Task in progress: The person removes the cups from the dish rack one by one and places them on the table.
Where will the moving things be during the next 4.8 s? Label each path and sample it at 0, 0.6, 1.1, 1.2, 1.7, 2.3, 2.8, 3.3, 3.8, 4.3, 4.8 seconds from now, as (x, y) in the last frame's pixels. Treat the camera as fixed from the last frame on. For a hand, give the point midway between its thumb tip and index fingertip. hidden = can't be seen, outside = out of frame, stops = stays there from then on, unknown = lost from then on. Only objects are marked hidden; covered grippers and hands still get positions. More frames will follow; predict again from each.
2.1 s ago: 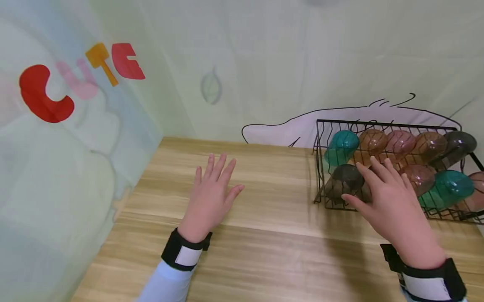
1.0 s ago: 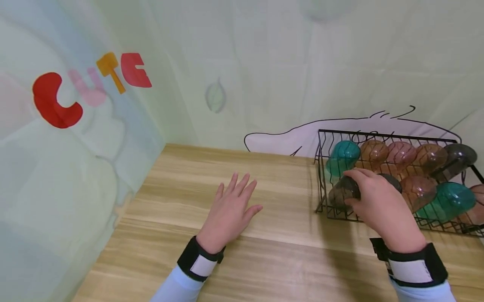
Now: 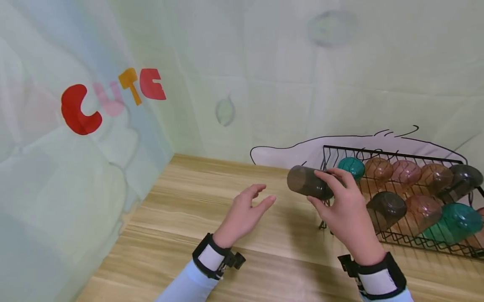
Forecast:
smoky gray cup: (310, 183) (286, 183) (280, 184) (278, 184) (252, 176) (207, 167) (191, 171) (189, 173) stops
left hand: (262, 190) (267, 186) (264, 179) (262, 178) (240, 172) (197, 163) (182, 166) (181, 168) (182, 170) (181, 165) (215, 165)
right hand: (303, 186) (281, 190) (278, 195) (278, 196) (288, 195) (286, 199) (284, 200) (283, 201) (283, 201) (301, 194) (356, 189)

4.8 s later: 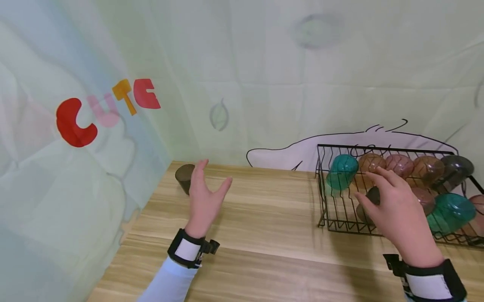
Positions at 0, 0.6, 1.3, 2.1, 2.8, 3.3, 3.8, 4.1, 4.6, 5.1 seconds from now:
smoky gray cup: (373, 205) (372, 205) (372, 205) (373, 195) (313, 176) (292, 183) (287, 188) (286, 189) (284, 189) (274, 189)
left hand: (211, 169) (261, 203) (265, 211) (263, 207) (260, 189) (267, 189) (265, 188) (265, 189) (263, 186) (261, 184)
right hand: (350, 185) (357, 191) (358, 196) (362, 187) (311, 176) (293, 187) (286, 193) (285, 193) (281, 197) (277, 202)

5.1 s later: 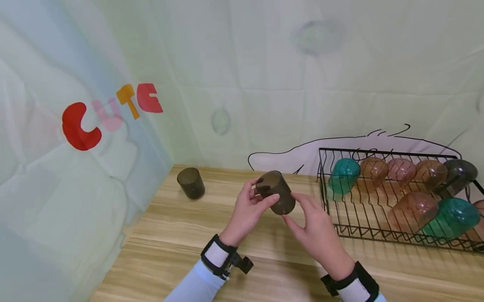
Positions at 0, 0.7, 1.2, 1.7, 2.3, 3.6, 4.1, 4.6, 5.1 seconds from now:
smoky gray cup: (275, 192) (243, 184) (224, 185) (218, 186) stops
left hand: (262, 187) (233, 180) (214, 181) (209, 182) (207, 182) (254, 196) stops
right hand: (278, 205) (282, 204) (281, 205) (281, 206) (281, 207) (321, 186) (326, 176) (323, 175) (325, 170)

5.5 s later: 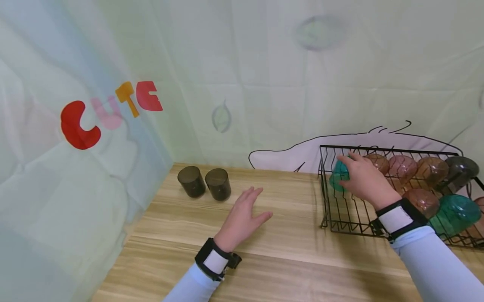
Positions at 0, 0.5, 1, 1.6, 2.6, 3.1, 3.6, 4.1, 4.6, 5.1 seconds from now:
teal cup: (341, 174) (343, 181) (348, 178) (329, 170) (282, 191) (283, 192) (280, 193) (273, 189) (252, 185) (240, 185)
left hand: (257, 199) (259, 202) (257, 201) (254, 193) (260, 191) (261, 189) (259, 186) (255, 182) (240, 180) (230, 181)
right hand: (327, 170) (333, 175) (337, 171) (321, 170) (280, 194) (281, 201) (280, 203) (285, 200) (292, 197) (302, 192)

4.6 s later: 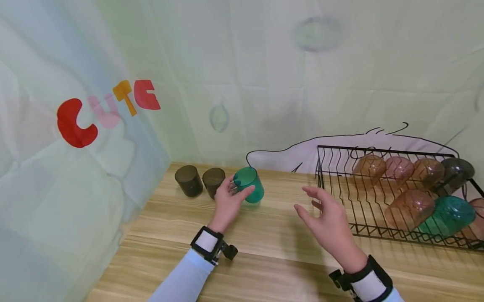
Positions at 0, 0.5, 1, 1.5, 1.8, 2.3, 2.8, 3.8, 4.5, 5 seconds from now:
teal cup: (249, 185) (237, 185) stops
translucent pink cup: (410, 210) (410, 210) (410, 210) (410, 210) (410, 210) (410, 210) (403, 207) (395, 205) (349, 184) (300, 186)
left hand: (238, 180) (227, 180) (225, 179) (225, 183) (219, 184) (233, 182) (261, 199) (260, 201) (260, 199) (266, 189)
right hand: (289, 197) (299, 192) (301, 192) (305, 192) (317, 189) (375, 188) (384, 201) (388, 200) (347, 184) (306, 188)

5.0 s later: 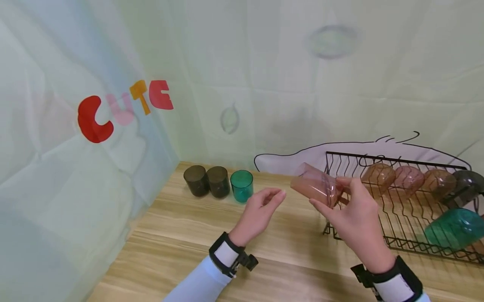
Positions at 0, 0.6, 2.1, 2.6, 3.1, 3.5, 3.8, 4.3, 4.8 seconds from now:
translucent pink cup: (315, 185) (303, 190) (299, 192) (282, 187) (272, 188) stops
left hand: (274, 191) (280, 189) (280, 186) (270, 183) (261, 183) (259, 184) (258, 185) (256, 187) (279, 193)
right hand: (314, 192) (301, 197) (293, 199) (294, 200) (294, 201) (294, 202) (295, 201) (316, 187) (349, 175)

